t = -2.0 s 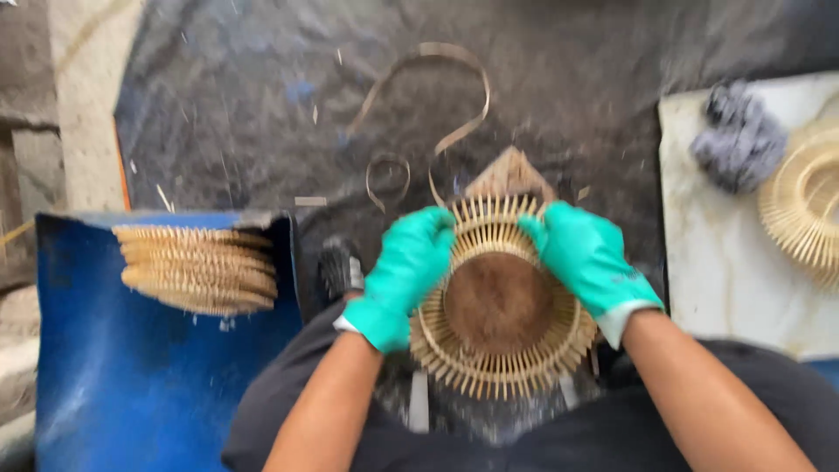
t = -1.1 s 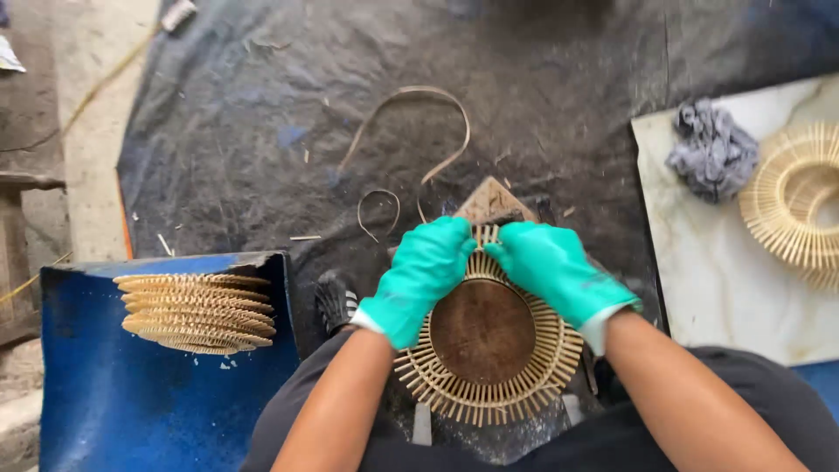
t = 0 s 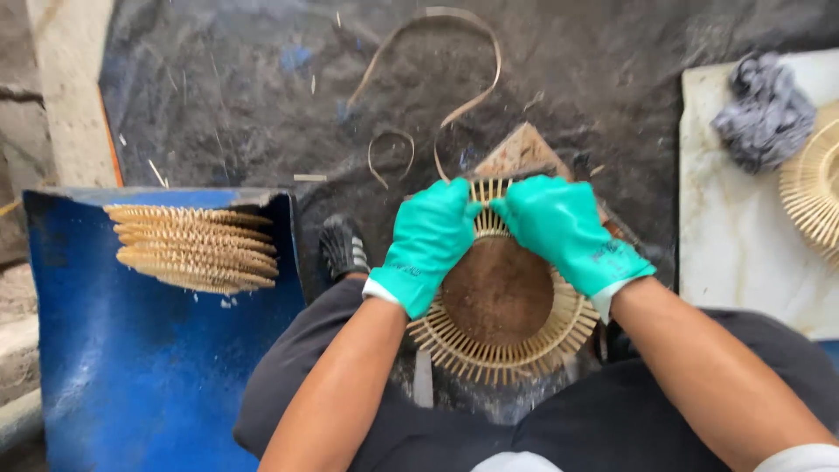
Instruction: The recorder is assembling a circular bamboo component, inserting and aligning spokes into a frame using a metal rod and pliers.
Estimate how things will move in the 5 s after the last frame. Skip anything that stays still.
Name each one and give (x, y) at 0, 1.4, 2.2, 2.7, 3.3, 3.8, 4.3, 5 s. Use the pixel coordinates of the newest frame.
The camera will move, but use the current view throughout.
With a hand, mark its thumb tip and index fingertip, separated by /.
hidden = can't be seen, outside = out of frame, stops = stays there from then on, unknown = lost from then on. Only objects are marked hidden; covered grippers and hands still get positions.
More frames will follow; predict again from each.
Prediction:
round bamboo spoke frame: (499, 282) (520, 315) (524, 286) (525, 295) (530, 300) (528, 288) (526, 288) (531, 278)
left hand: (479, 206)/(460, 202) (483, 241)/(485, 226) (472, 273)/(435, 210) (460, 270)/(425, 236) (521, 292)/(488, 218) (470, 243)/(455, 212) (513, 279)/(478, 206) (480, 249)/(455, 202)
right hand: (497, 208)/(523, 212) (565, 220)/(580, 223) (649, 203)/(670, 236) (600, 227)/(620, 246) (527, 218)/(556, 220) (717, 174)/(733, 194) (532, 216)/(565, 224) (618, 183)/(640, 200)

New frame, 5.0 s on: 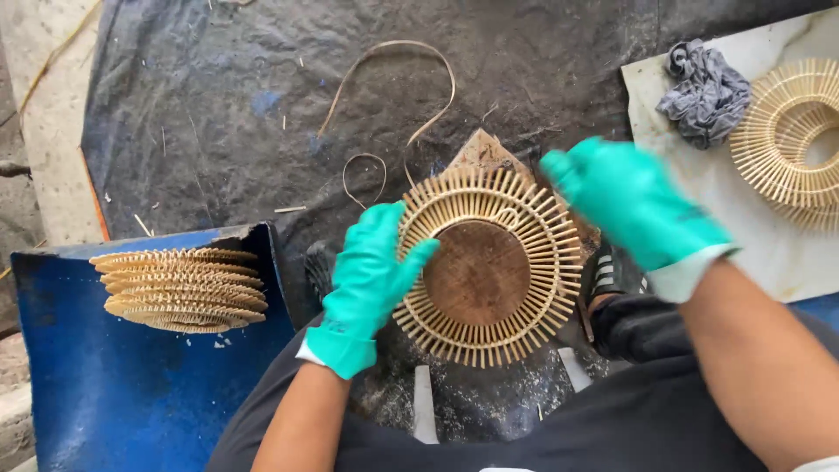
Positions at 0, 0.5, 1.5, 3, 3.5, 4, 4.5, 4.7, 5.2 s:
round bamboo spoke frame: (484, 267) (489, 262) (475, 265) (467, 265) (475, 261) (477, 261) (477, 264) (491, 260) (476, 261)
left hand: (432, 248)/(401, 207) (474, 255)/(444, 193) (402, 233)/(393, 219) (418, 240)/(398, 192) (461, 267)/(436, 188) (429, 248)/(403, 193) (444, 278)/(396, 205) (426, 261)/(393, 216) (438, 287)/(409, 241)
right hand: (547, 166)/(573, 178) (490, 195)/(520, 201) (589, 117)/(605, 143) (523, 168)/(551, 177) (474, 193)/(505, 195) (512, 162)/(538, 172) (528, 169)/(549, 179) (589, 211)/(623, 210) (596, 228)/(597, 236)

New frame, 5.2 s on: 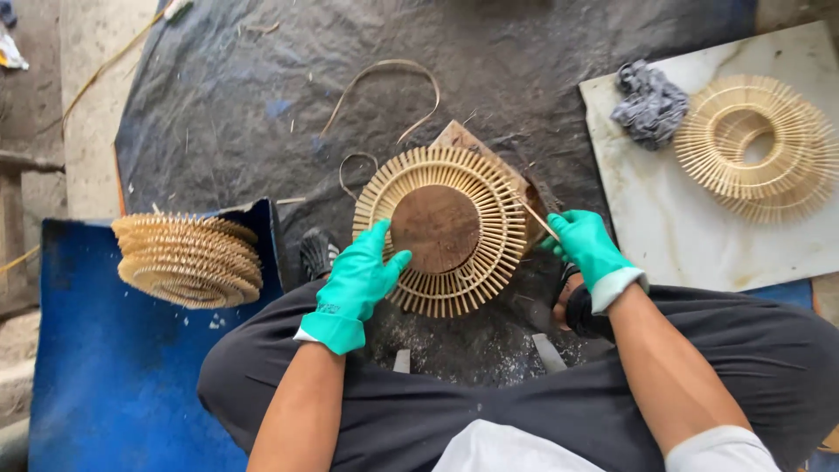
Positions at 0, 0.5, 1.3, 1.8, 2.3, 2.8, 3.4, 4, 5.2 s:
round bamboo spoke frame: (440, 232) (447, 237) (447, 237) (453, 227) (453, 224) (451, 226) (453, 219) stops
thin bamboo stick: (547, 228) (568, 267) (514, 247) (566, 235) (564, 235) (574, 226) (567, 228) (570, 223) (578, 269)
long dark flat metal bar: (558, 236) (549, 212) (569, 248) (602, 234) (587, 225) (603, 219) (590, 219) (590, 213) (655, 290)
left hand: (407, 255)/(384, 215) (457, 199)/(449, 191) (478, 239)/(492, 226) (475, 260)/(459, 191) (474, 265)/(463, 194) (468, 266)/(457, 198) (468, 265)/(459, 189) (471, 259)/(455, 183) (466, 249)/(447, 182)
right hand: (550, 217)/(552, 227) (564, 245)/(553, 242) (539, 249)/(528, 230) (576, 239)/(582, 239) (565, 237)/(579, 240) (576, 228)/(588, 233) (568, 230)/(586, 238) (567, 222)/(583, 229) (588, 270)/(577, 248)

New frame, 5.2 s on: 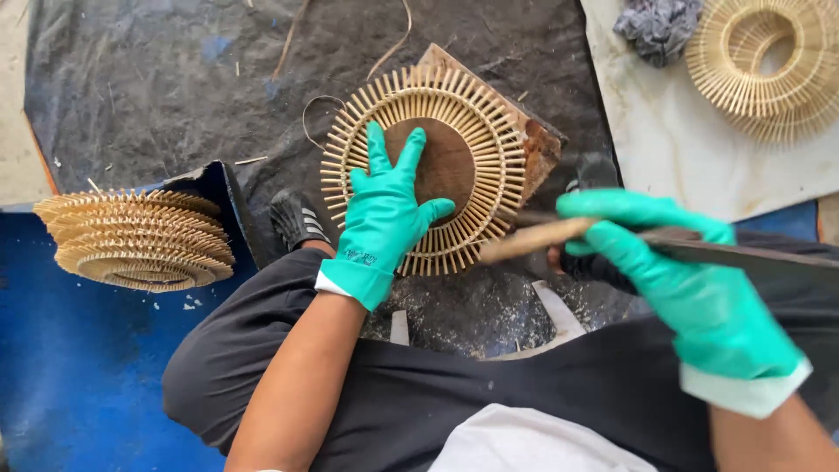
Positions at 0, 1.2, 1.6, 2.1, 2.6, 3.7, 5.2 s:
round bamboo spoke frame: (422, 172) (418, 170) (424, 159) stops
thin bamboo stick: (583, 229) (538, 242) (600, 162) (586, 177) (570, 199) (598, 174) (568, 174)
long dark flat metal bar: (682, 249) (658, 256) (628, 145) (647, 159) (668, 205) (686, 160) (593, 152)
left hand: (446, 210)/(416, 132) (421, 218)/(441, 150) (445, 211)/(424, 127) (444, 210)/(434, 127) (440, 217)/(441, 137) stops
right hand: (596, 230)/(580, 203) (552, 235)/(543, 211) (580, 153)/(591, 164) (576, 169)/(582, 176) (575, 188)/(572, 175) (599, 161)/(595, 160) (553, 167)/(572, 177)

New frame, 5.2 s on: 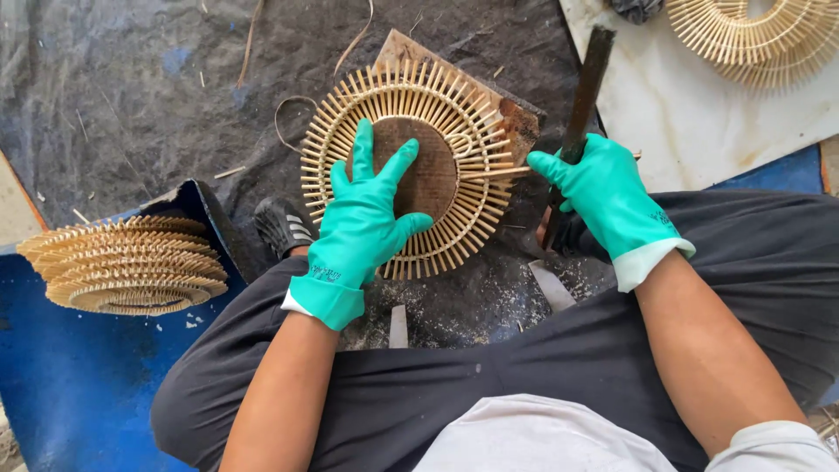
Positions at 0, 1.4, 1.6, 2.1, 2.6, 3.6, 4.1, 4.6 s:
thin bamboo stick: (551, 167) (551, 162) (570, 166) (551, 179) (560, 145) (542, 157) (558, 147) (550, 154)
long dark flat metal bar: (573, 142) (572, 137) (648, 143) (661, 163) (589, 121) (563, 132) (584, 127) (564, 131)
right hand: (534, 161)/(555, 168) (534, 153)/(555, 164) (562, 157)/(568, 160) (552, 160)/(551, 154) (547, 134)/(566, 145) (523, 146)/(546, 155) (545, 135)/(572, 150) (528, 144)/(558, 152)

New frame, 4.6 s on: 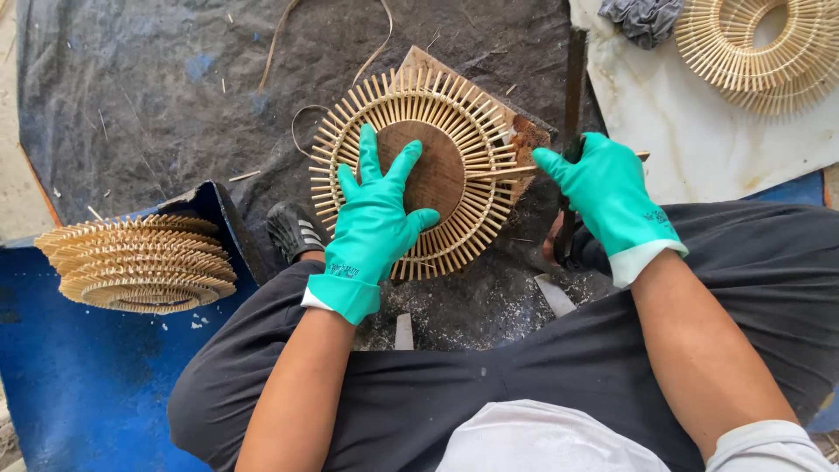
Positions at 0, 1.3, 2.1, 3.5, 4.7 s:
thin bamboo stick: (557, 167) (563, 161) (540, 237) (549, 192) (564, 164)
long dark flat metal bar: (572, 144) (583, 138) (619, 245) (654, 183) (585, 144)
left hand: (436, 225)/(416, 147) (436, 229)/(429, 155) stops
right hand: (537, 156)/(566, 165) (543, 150)/(566, 165) (537, 231)/(531, 214) (551, 182)/(552, 169) (548, 154)/(568, 164)

